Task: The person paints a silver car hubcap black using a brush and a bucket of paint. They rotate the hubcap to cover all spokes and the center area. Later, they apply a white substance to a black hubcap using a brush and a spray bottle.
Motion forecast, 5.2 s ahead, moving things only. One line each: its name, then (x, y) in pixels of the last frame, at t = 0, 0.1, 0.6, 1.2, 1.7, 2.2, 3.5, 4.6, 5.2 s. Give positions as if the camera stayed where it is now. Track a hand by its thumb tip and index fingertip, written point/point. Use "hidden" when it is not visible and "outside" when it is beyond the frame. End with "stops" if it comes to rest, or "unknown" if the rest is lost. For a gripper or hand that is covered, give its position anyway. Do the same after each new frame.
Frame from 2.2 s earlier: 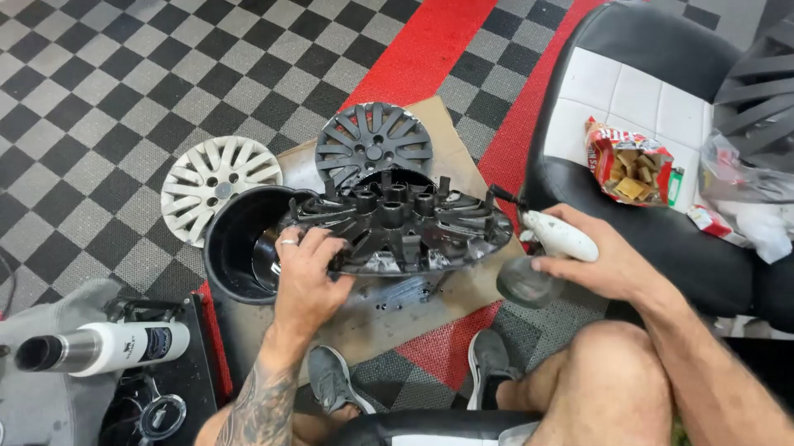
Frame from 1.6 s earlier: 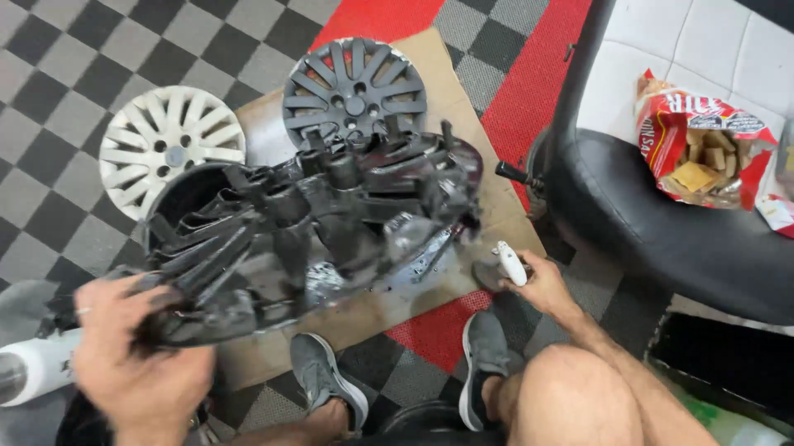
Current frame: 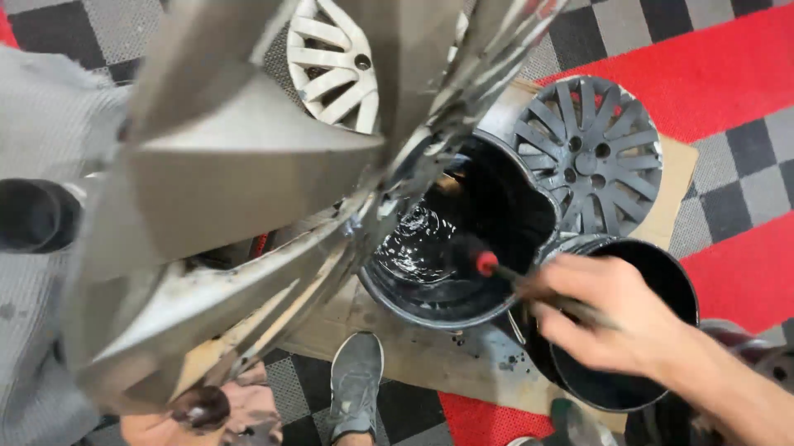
silver hubcap with black back: (335, 186) (351, 184) (436, 162) (419, 174) (436, 167) (432, 184) (478, 172) (374, 148) (356, 145)
round brush with red collar and black bristles: (527, 285) (476, 252) (456, 258) hidden hidden hidden hidden (567, 229) (527, 270)
left hand: (164, 371)/(221, 343) (179, 369)/(231, 341) (258, 384)/(274, 338) (280, 387)/(277, 336) (283, 380)/(281, 335) (270, 390)/(271, 338) (284, 367)/(282, 332) (267, 321)/(254, 307) (244, 307)/(259, 269)
right hand: (532, 311)/(516, 300) (468, 271)/(466, 262) (457, 238)/(448, 234) (461, 231)/(450, 228) (472, 232)/(462, 231) (469, 235)/(457, 234) (457, 223)/(439, 222) (507, 204)/(507, 183) (479, 243)/(465, 229)

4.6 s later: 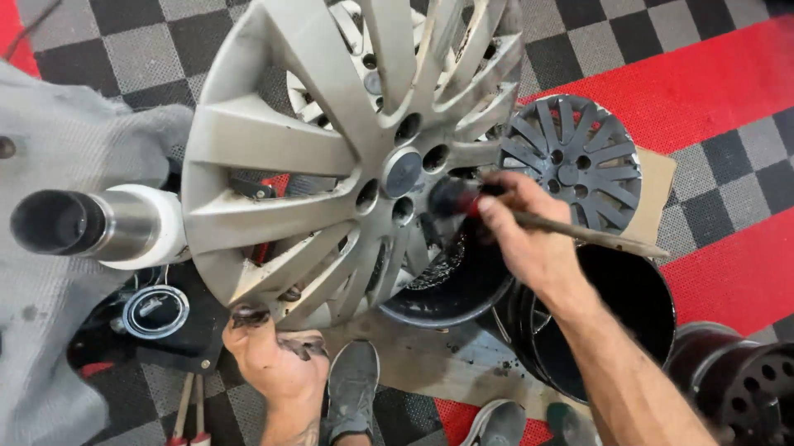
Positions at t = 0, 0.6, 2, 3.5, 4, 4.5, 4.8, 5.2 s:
silver hubcap with black back: (366, 155) (348, 151) (355, 132) (332, 138) (335, 127) (329, 115) (363, 127) (329, 128)
round brush with red collar and black bristles: (540, 222) (509, 264) (495, 260) (434, 272) (411, 257) (441, 244) (515, 217) (501, 228)
left hand: (269, 313)/(257, 302) (249, 294)/(262, 263) (268, 228)/(282, 233) (254, 275)/(238, 247) (255, 259)/(237, 231) (294, 269)/(264, 248) (290, 255)/(273, 237) (268, 238)/(282, 221)
right hand: (485, 201)/(485, 183) (464, 240)/(451, 228) (457, 248)/(446, 244) (439, 274)/(442, 272) (398, 260)/(415, 242) (442, 252)/(447, 249) (435, 198)/(431, 184) (443, 197)/(436, 193)

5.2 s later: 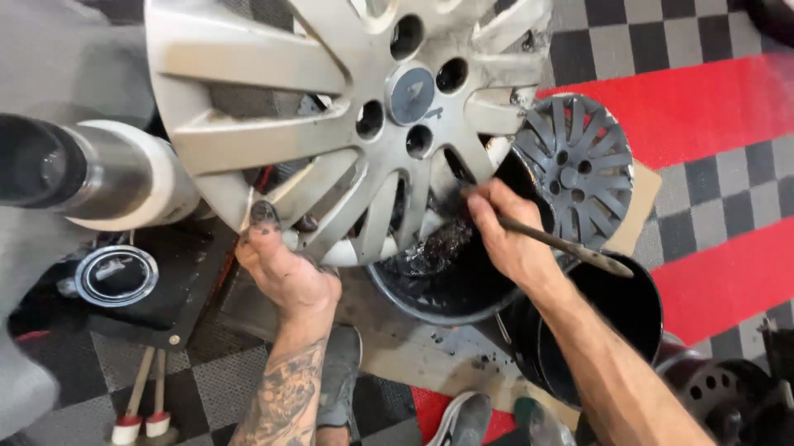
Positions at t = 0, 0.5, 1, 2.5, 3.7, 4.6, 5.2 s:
silver hubcap with black back: (372, 93) (406, 80) (422, 96) (403, 125) (475, 137) (451, 85) (439, 102)
round brush with red collar and black bristles: (533, 233) (506, 266) (524, 257) (532, 283) (401, 239) (451, 245) (539, 255)
left hand: (284, 211)/(299, 192) (296, 212)/(318, 200) (302, 217)/(320, 199) (316, 248)/(328, 222) (309, 238)/(309, 215) (104, 156)/(156, 133) (298, 152)/(273, 119)
right hand: (476, 191)/(467, 185) (437, 226)/(431, 220) (463, 221)/(460, 216) (501, 255)/(496, 225) (404, 225)/(416, 232) (484, 254)/(478, 254) (498, 229)/(498, 220)

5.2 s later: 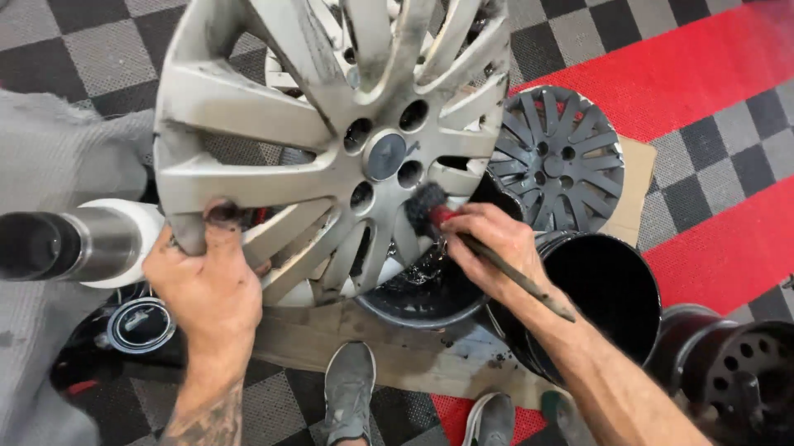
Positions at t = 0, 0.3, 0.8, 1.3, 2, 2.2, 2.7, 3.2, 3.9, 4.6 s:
silver hubcap with black back: (347, 142) (347, 140) (351, 134) (355, 129) (339, 128) (347, 139) (313, 134) (407, 150) (395, 143) (401, 139)
round brush with red collar and black bristles: (486, 254) (471, 265) (468, 262) (499, 252) (482, 257) (470, 260) (446, 264) (428, 281) (460, 288) (492, 275)
left hand: (226, 209)/(213, 184) (222, 189)/(215, 180) (213, 188)/(221, 197) (216, 179)/(239, 201) (225, 186)/(236, 192) (236, 187)/(250, 190) (228, 228)/(230, 216) (285, 263)/(256, 240) (285, 260)/(263, 250) (294, 253)/(273, 245)
right hand: (445, 236)/(443, 228) (450, 251)/(455, 253) (438, 260)/(442, 256) (452, 230)/(458, 230) (442, 250)/(446, 248) (420, 238)/(427, 239) (443, 271)/(435, 264) (428, 297)/(430, 290) (429, 265)/(414, 249) (428, 250)/(417, 243)

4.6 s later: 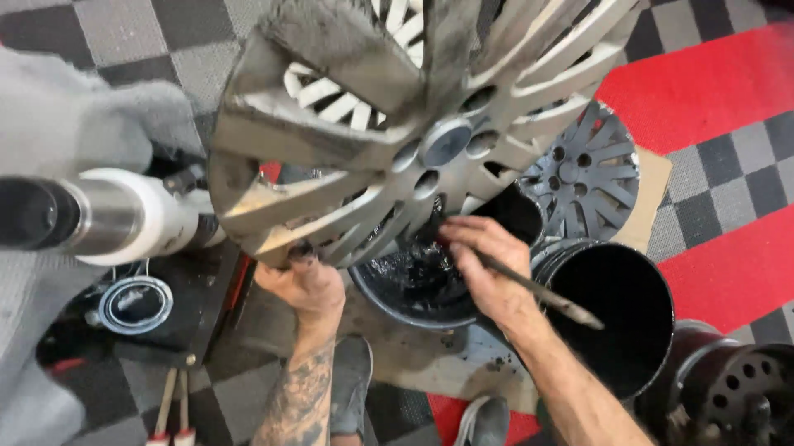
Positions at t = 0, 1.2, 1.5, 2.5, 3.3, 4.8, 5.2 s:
silver hubcap with black back: (422, 126) (404, 110) (395, 115) (429, 96) (492, 162) (409, 118) (428, 111)
round brush with red collar and black bristles: (511, 275) (510, 234) (526, 228) (486, 227) (462, 236) (497, 269) (496, 280)
left hand: (302, 239)/(281, 229) (280, 195)/(250, 168) (285, 236)/(247, 210) (298, 70)/(300, 78) (399, 196)/(379, 196) (296, 58)/(276, 45) (312, 63)/(294, 52)
right hand: (445, 245)/(434, 237) (487, 216)/(478, 204) (494, 201)/(484, 187) (479, 191)/(473, 171) (462, 240)/(460, 242) (478, 252)/(467, 234) (467, 255)/(447, 239)

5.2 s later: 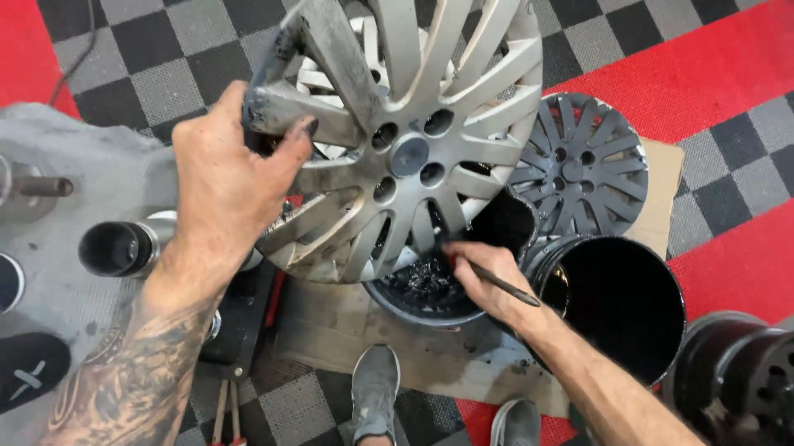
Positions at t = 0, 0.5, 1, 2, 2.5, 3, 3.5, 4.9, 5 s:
silver hubcap with black back: (395, 139) (390, 140) (376, 137) (388, 155) (375, 147) (360, 149) (371, 136) (370, 145) (369, 145)
round brush with red collar and black bristles: (488, 275) (489, 275) (525, 228) (437, 293) (510, 263) (533, 234) (485, 269) (483, 270) (471, 279)
left hand: (303, 116)/(289, 110) (295, 133)/(282, 128) (281, 141)/(263, 133) (275, 237)/(245, 214) (280, 222)/(284, 237) (270, 216)/(277, 230) (278, 209)/(281, 221) (287, 224)/(288, 226) (303, 239)/(303, 235)
right hand: (459, 255)/(443, 242) (451, 254)/(438, 244) (496, 214)/(485, 200) (427, 293)/(435, 293) (468, 235)/(458, 213) (493, 207)/(484, 192) (454, 252)/(444, 242) (441, 246)/(426, 232) (437, 254)/(425, 242)

